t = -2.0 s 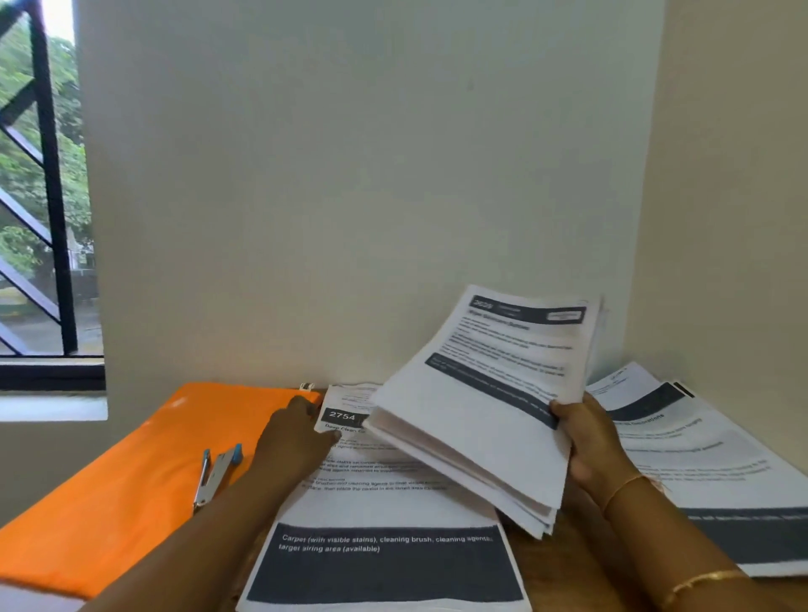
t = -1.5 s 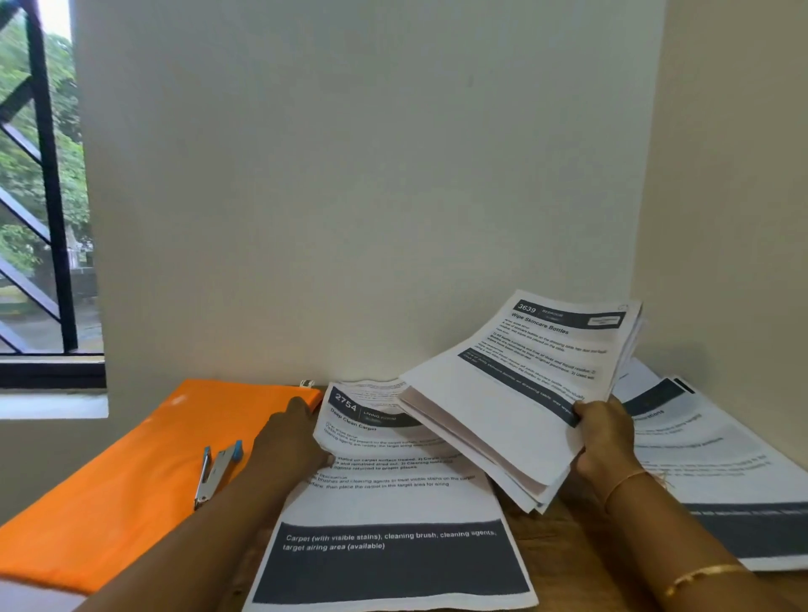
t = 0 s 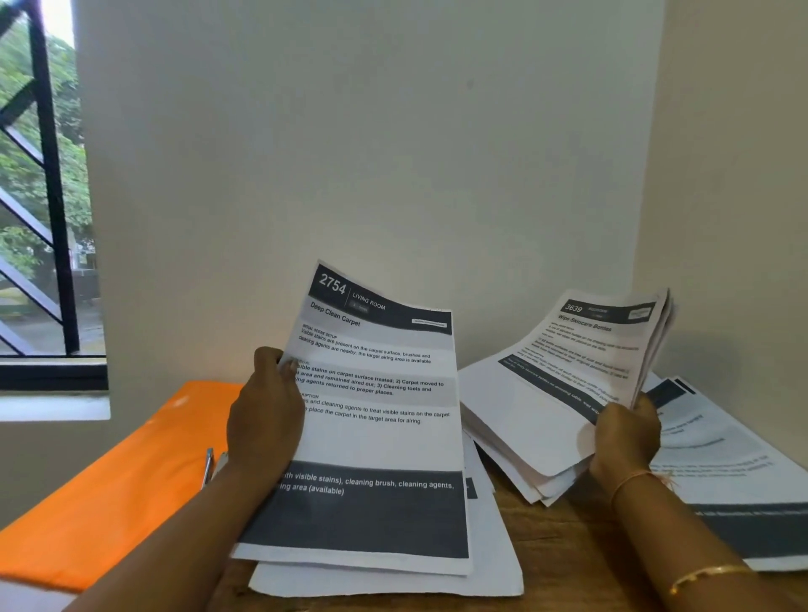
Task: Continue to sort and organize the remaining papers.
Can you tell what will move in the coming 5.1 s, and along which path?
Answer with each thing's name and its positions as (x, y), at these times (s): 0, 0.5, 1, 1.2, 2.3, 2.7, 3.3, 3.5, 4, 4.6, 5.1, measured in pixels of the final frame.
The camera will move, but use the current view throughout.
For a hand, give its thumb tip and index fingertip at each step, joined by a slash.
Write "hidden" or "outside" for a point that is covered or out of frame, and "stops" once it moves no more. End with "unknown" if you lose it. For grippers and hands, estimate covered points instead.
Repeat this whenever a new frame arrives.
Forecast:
stack of printed papers: (562, 394) (506, 430) (415, 440) (411, 436) (525, 407) (525, 408) (541, 398) (544, 398) (525, 392) (510, 407) (425, 440)
printed sheet 2754 Deep Clean Carpet: (369, 419) (391, 434) (408, 435) (406, 433) (525, 400) (525, 402) (541, 391) (543, 391) (522, 386) (508, 401) (535, 514)
printed sheet 2748 Wipe Baseboards Clean: (486, 536) hidden hidden hidden (404, 494) (405, 495) (356, 419) (366, 418) (362, 416) (375, 424) (410, 434)
left hand: (291, 357)/(286, 367) (315, 371)/(308, 374) (334, 382)/(319, 371) (333, 379)/(316, 370) (344, 455)/(313, 418) (369, 460)/(336, 420) (313, 374)/(311, 389) (316, 372)/(319, 383) (312, 370)/(319, 376) (322, 373)/(330, 381) (347, 389)/(327, 383)
right hand: (611, 404)/(619, 387) (497, 401)/(486, 386) (491, 381)/(451, 394) (477, 387)/(451, 390) (570, 404)/(570, 387) (571, 404)/(572, 388) (590, 396)/(593, 380) (586, 396)/(592, 381) (566, 390)/(566, 374) (527, 400)/(521, 379) (480, 413)/(460, 409)

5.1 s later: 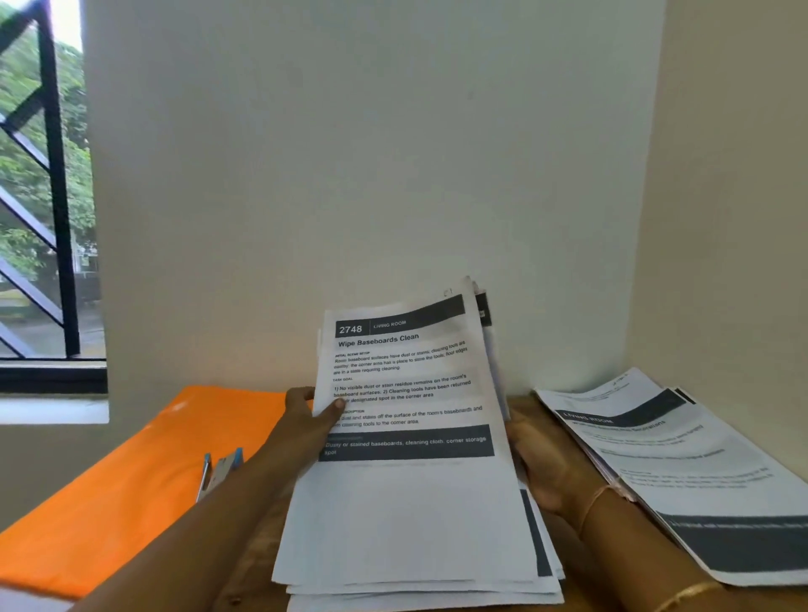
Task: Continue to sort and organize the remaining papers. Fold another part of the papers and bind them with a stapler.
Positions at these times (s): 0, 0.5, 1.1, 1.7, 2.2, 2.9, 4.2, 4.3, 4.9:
stack of printed papers: (423, 448) (411, 437) (414, 388) (420, 377) (417, 381) (367, 372) (393, 577) (393, 589) (398, 600)
printed sheet 2748 Wipe Baseboards Clean: (408, 442) (411, 434) (414, 388) (420, 377) (417, 381) (367, 372) (393, 577) (393, 589) (398, 600)
left hand: (346, 395)/(325, 389) (351, 382)/(332, 357) (365, 363)/(343, 332) (371, 362)/(370, 353) (369, 371)/(368, 377) (349, 379)/(354, 376) (366, 420)/(362, 392) (400, 447)/(406, 427) (443, 530)/(445, 495)
right hand: (478, 421)/(459, 416) (476, 405)/(465, 393) (493, 362)/(488, 351) (498, 367)/(487, 359) (489, 376)/(476, 375) (447, 416)/(441, 397) (469, 453)/(456, 436) (460, 457)/(447, 437) (457, 460)/(447, 430)

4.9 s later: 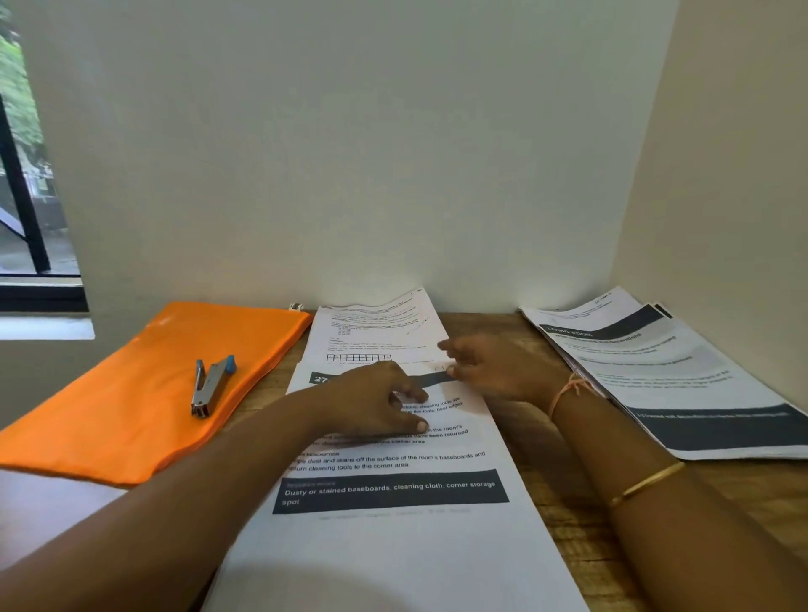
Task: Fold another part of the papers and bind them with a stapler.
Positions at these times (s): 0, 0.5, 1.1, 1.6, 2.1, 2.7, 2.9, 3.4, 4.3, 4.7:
left hand: (430, 422)/(432, 395) (424, 421)/(428, 398) (425, 422)/(431, 397) (430, 388)/(418, 368) (391, 396)/(382, 349) (397, 398)/(389, 349) (396, 401)/(389, 341) (400, 400)/(386, 311) (396, 397)/(386, 337) (394, 397)/(384, 340)
right hand: (445, 364)/(436, 338) (440, 388)/(429, 345) (440, 370)/(431, 333) (458, 355)/(437, 335) (457, 361)/(447, 341) (442, 394)/(438, 339) (444, 388)/(431, 330) (434, 379)/(413, 331) (442, 399)/(444, 343) (442, 382)/(438, 334)

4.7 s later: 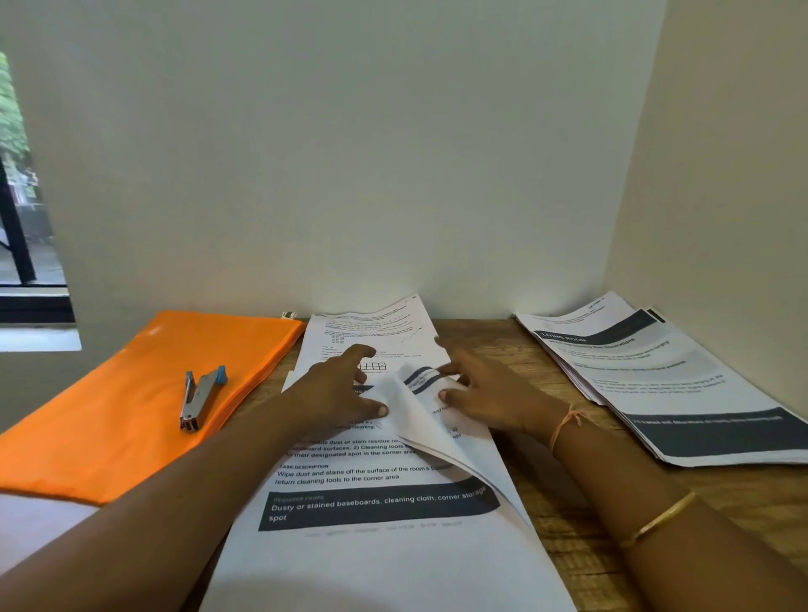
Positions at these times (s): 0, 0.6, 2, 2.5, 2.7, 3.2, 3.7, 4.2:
left hand: (389, 406)/(378, 348) (372, 395)/(368, 345) (387, 403)/(374, 352) (365, 399)/(369, 355) (358, 363)/(363, 350) (384, 401)/(377, 361) stops
right hand: (438, 390)/(432, 341) (411, 399)/(395, 367) (443, 366)/(449, 355) (409, 398)/(393, 354) (409, 404)/(390, 361) (449, 401)/(440, 358) (444, 400)/(424, 344) (451, 358)/(434, 316)

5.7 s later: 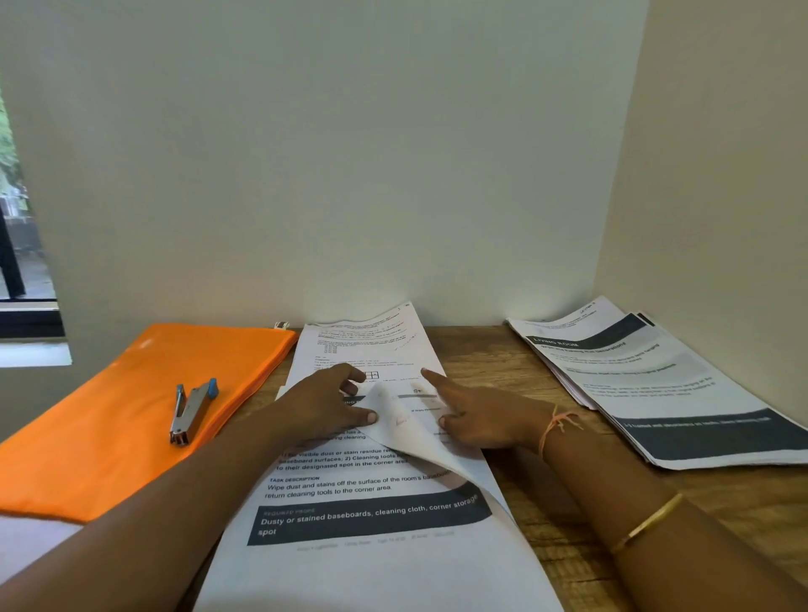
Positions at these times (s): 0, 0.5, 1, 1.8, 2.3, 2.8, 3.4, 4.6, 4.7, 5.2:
stack of printed papers: (372, 501) (373, 500) (372, 500) (372, 501) (372, 498) (372, 498) (373, 477) (425, 298) (421, 308) (391, 317)
printed sheet 2748 Wipe Baseboards Clean: (372, 501) (373, 500) (372, 500) (372, 501) (372, 499) (372, 498) (373, 477) (425, 298) (421, 308) (391, 317)
left hand: (379, 414)/(370, 374) (379, 414)/(369, 374) (350, 386)/(351, 353) (378, 412)/(366, 372) (379, 412)/(365, 372) (359, 340)/(364, 365) (362, 345)/(356, 330) (372, 303)/(372, 296) (372, 316)/(371, 311) (341, 300)/(339, 301)
right hand: (434, 420)/(416, 364) (433, 392)/(412, 339) (400, 408)/(378, 378) (442, 422)/(429, 356) (440, 367)/(439, 357) (424, 407)/(400, 358) (412, 417)/(400, 385) (491, 279)/(478, 266) (480, 296)/(468, 285) (495, 284)/(456, 312)

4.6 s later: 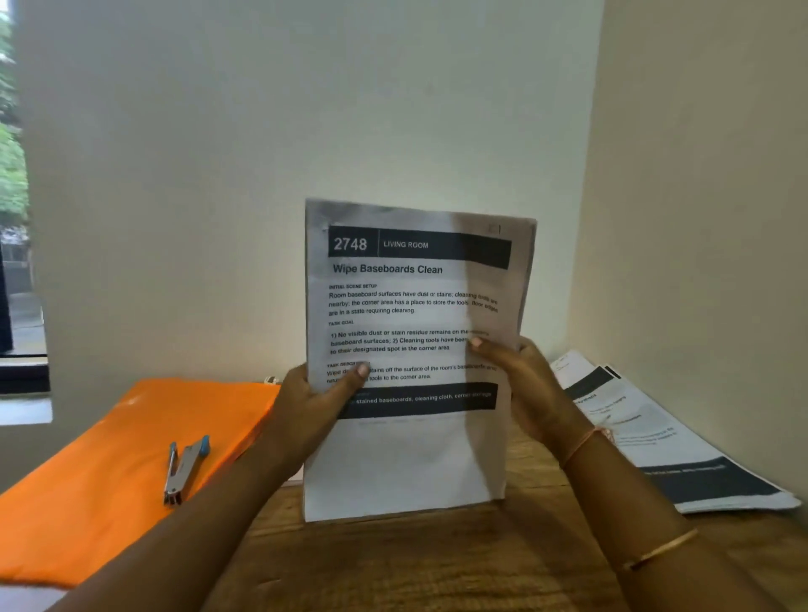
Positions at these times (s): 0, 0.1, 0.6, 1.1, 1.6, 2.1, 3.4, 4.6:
stack of printed papers: (412, 360) (408, 368) (381, 376) (333, 366) (397, 378) (401, 378) (408, 391) (391, 388)
printed sheet 2748 Wipe Baseboards Clean: (412, 360) (408, 368) (381, 376) (333, 366) (397, 378) (401, 378) (408, 391) (391, 386)
left hand: (365, 365)/(365, 358) (364, 377)/(363, 371) (336, 360)/(334, 360) (306, 371)/(304, 374) (281, 380)/(270, 362) (337, 398)/(345, 362) (307, 409)/(315, 405) (347, 403)/(348, 400)
right hand: (469, 342)/(457, 330) (460, 356)/(449, 347) (473, 345)/(439, 370) (386, 415)/(380, 401) (467, 406)/(468, 390) (475, 386)/(465, 377) (502, 404)/(490, 388) (360, 404)/(351, 401)

